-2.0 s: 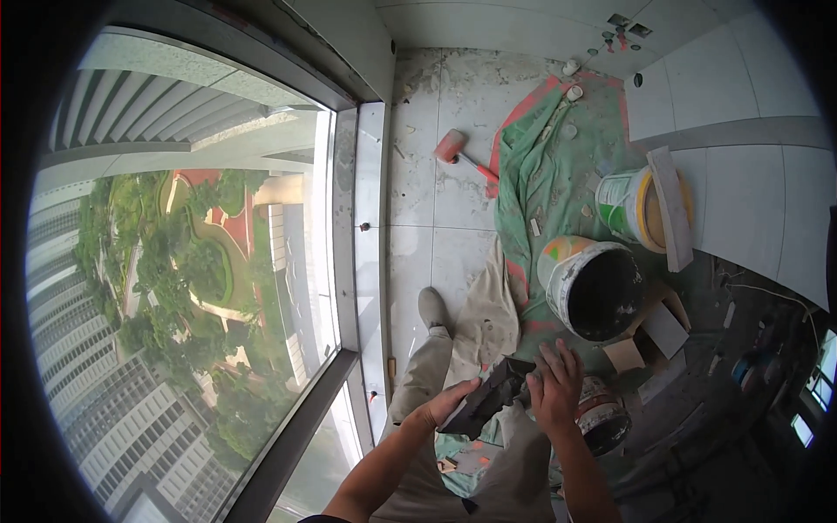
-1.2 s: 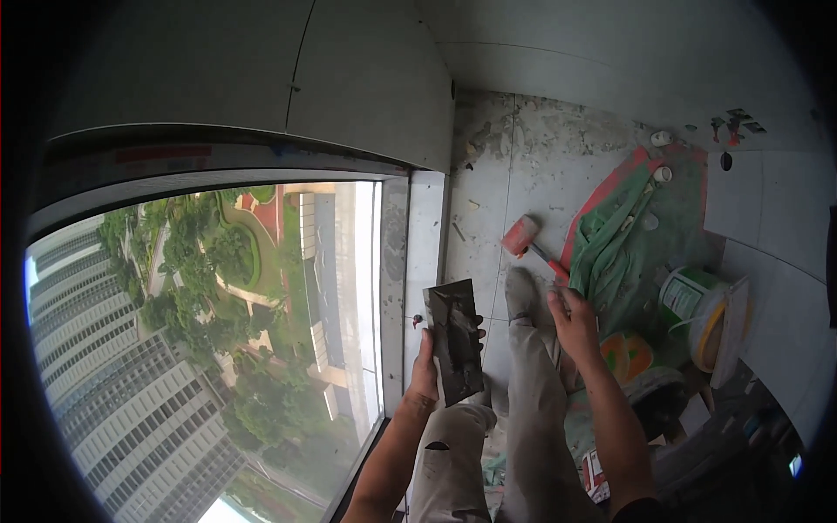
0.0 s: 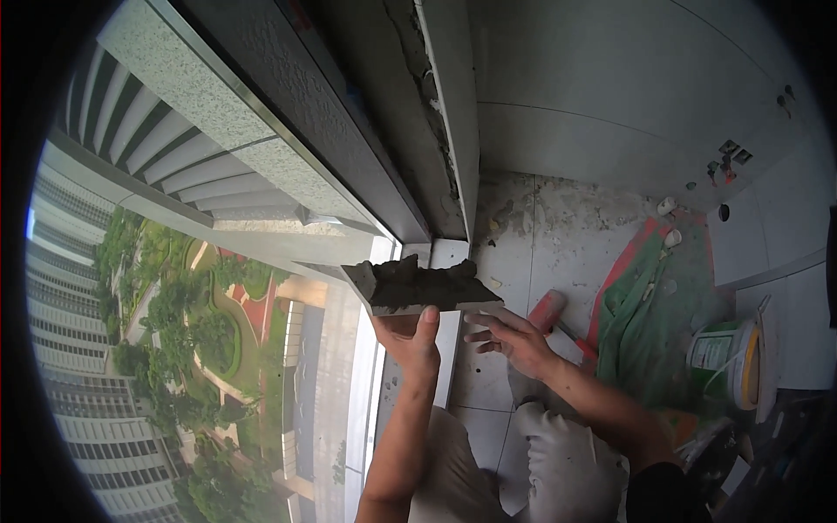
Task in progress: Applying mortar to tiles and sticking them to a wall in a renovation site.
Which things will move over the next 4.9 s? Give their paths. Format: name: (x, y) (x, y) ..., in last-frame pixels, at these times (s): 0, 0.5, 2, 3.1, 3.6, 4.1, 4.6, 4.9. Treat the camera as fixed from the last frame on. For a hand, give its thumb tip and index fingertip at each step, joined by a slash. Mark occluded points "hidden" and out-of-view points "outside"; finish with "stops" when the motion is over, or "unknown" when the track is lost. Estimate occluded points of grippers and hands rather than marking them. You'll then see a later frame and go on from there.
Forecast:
small rectangular tile with mortar backing: (421, 290) (431, 244) (436, 229) (438, 225) (439, 222) stops
thin grey stick: hidden hidden hidden (495, 279) (496, 279) (474, 236) (467, 238) (467, 238)
left hand: (431, 309)/(381, 276) (448, 257)/(386, 232) (458, 242)/(408, 225) (435, 230)/(434, 246) (437, 225)/(435, 240) (437, 223)/(440, 237) stops
right hand: (496, 323)/(476, 311) (452, 267)/(441, 260) (456, 247)/(437, 251) (499, 275)/(493, 284) (497, 279)/(490, 285) (477, 231)/(480, 229) (471, 235)/(476, 228) (473, 237)/(477, 228)

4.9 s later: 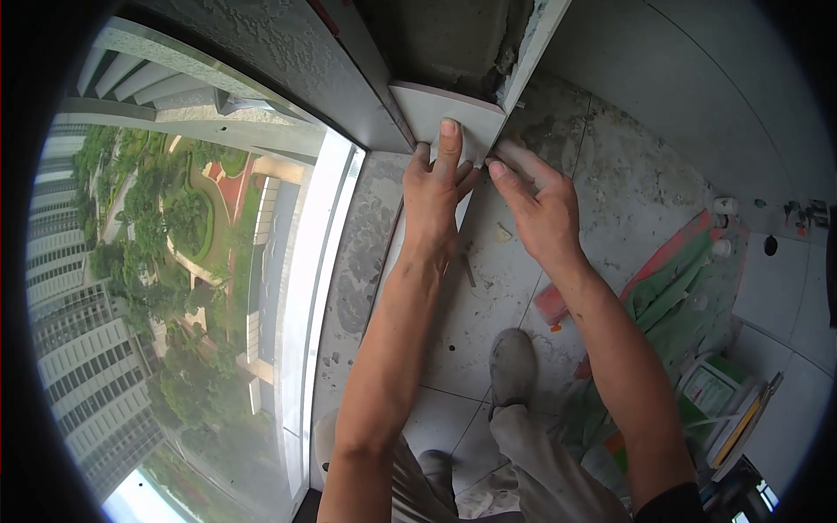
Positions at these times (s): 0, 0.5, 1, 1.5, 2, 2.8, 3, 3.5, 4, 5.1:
thin grey stick: (483, 162) (518, 180) (522, 197) (514, 216) (506, 231) hidden hidden hidden hidden hidden
left hand: (441, 122)/(438, 143) (451, 132)/(435, 147) (448, 137)/(425, 141) (460, 160)/(448, 166) (446, 155)/(430, 158) (410, 295)/(395, 274) (410, 298)/(396, 274) (430, 300)/(418, 276) (426, 309)/(416, 286) (399, 212)/(394, 190)
right hand: (495, 166)/(501, 149) (528, 181)/(522, 171) (524, 199)/(521, 191) (518, 217)/(513, 210) (523, 233)/(518, 230) (483, 181)/(489, 170) (491, 182)/(501, 177) (441, 179)/(454, 179) (452, 184)/(457, 170) (439, 203)/(449, 192)

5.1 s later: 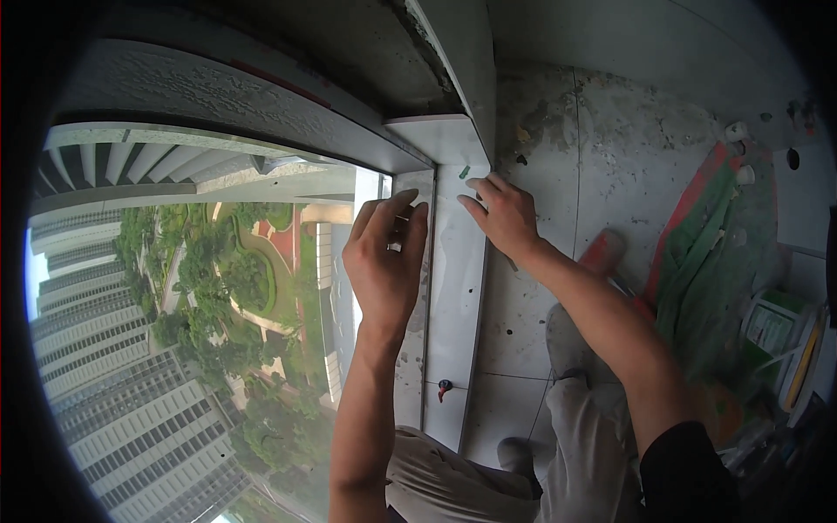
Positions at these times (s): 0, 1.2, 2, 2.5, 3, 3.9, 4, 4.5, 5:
left hand: (423, 216)/(414, 201) (428, 124)/(425, 110) stops
right hand: (465, 205)/(471, 193) (467, 186)/(464, 181) (467, 183)/(466, 176) stops

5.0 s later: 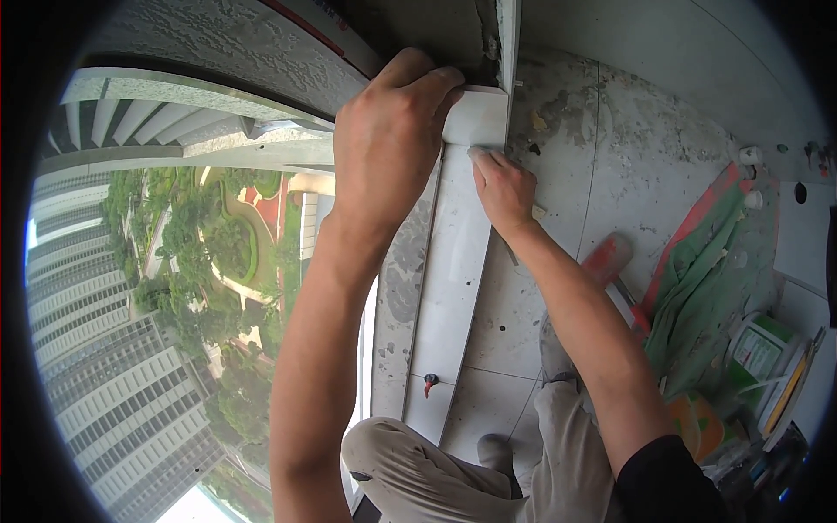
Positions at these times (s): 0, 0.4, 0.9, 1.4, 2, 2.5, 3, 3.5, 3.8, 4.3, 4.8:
left hand: (455, 95)/(458, 79) (455, 94)/(458, 80) (456, 96)/(457, 82) (455, 100)/(455, 77) (444, 193)/(437, 182) (425, 257)/(419, 248) (430, 279)/(424, 272) (434, 273)/(429, 268) (433, 273)/(426, 270) (441, 267)/(432, 256) (451, 236)/(439, 225)
right hand: (474, 163)/(475, 154) (475, 161)/(475, 153) (475, 162)/(477, 154) (513, 165)/(518, 158) (500, 153)/(506, 151) (501, 153)/(507, 151) (503, 157)/(510, 152) (501, 236)/(507, 231) (540, 257)/(545, 253) (610, 278)/(616, 275) (603, 281)/(608, 271)

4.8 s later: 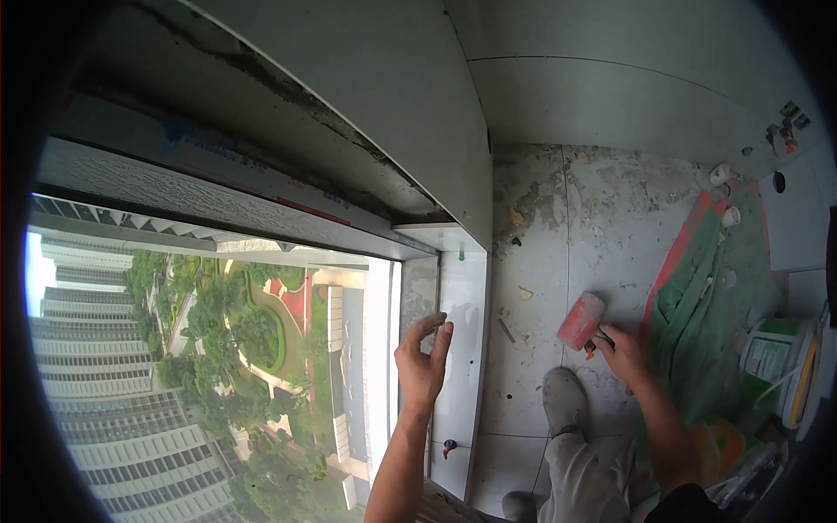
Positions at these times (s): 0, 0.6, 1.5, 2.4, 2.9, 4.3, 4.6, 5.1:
small rectangular tile with mortar backing: (441, 238) (441, 238) (441, 238) (441, 238) (441, 238) (421, 231) stops
red rubber mallet: (590, 327) (477, 303) (477, 290) (475, 289) (469, 289) (538, 315) (550, 311) (557, 311)
left hand: (450, 325)/(440, 317) (462, 245)/(443, 247) (459, 242)/(443, 245) (463, 241)/(445, 243) (466, 241)/(449, 247) (473, 218)/(458, 217) (473, 219)/(457, 217) (473, 222)/(458, 225)
right hand: (595, 341)/(599, 331) (473, 318)/(474, 310) (475, 304)/(476, 297) (473, 304)/(474, 296) (466, 301)/(469, 297) (550, 331)/(550, 318) (560, 327)/(561, 316) (564, 328)/(569, 316)

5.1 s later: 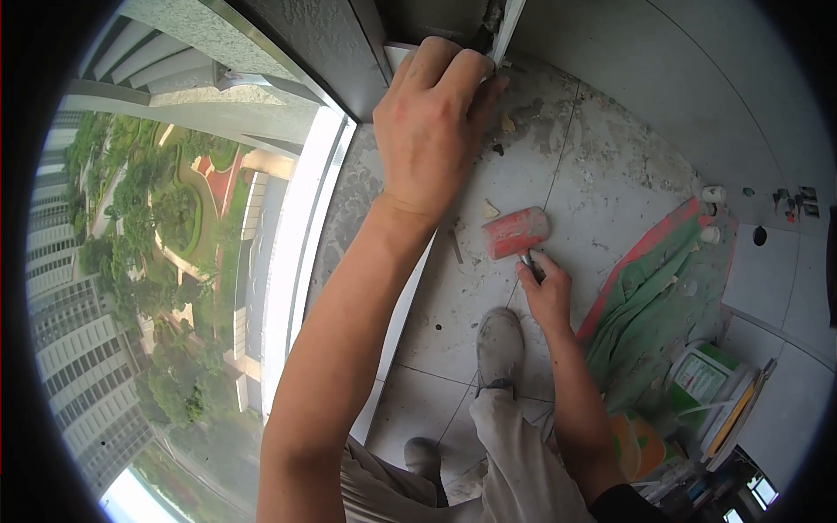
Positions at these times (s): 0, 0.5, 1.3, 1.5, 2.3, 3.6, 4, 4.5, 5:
small rectangular tile with mortar backing: (418, 68) (417, 70) (436, 87) stops
red rubber mallet: (522, 245) (519, 254) (518, 257) (518, 257) (504, 256) (427, 206) (425, 190) stops
left hand: (496, 87)/(480, 78) (476, 91)/(474, 65) (432, 108)/(428, 132) (435, 122)/(422, 131) (384, 209)/(380, 216) (456, 131)/(396, 120) (453, 125)/(400, 126) stops
right hand: (520, 266)/(526, 255) (517, 275)/(526, 265) (507, 271)/(518, 268) (507, 270)/(518, 267) (497, 269)/(507, 260) (427, 222)/(435, 214) (421, 200)/(428, 200) stops

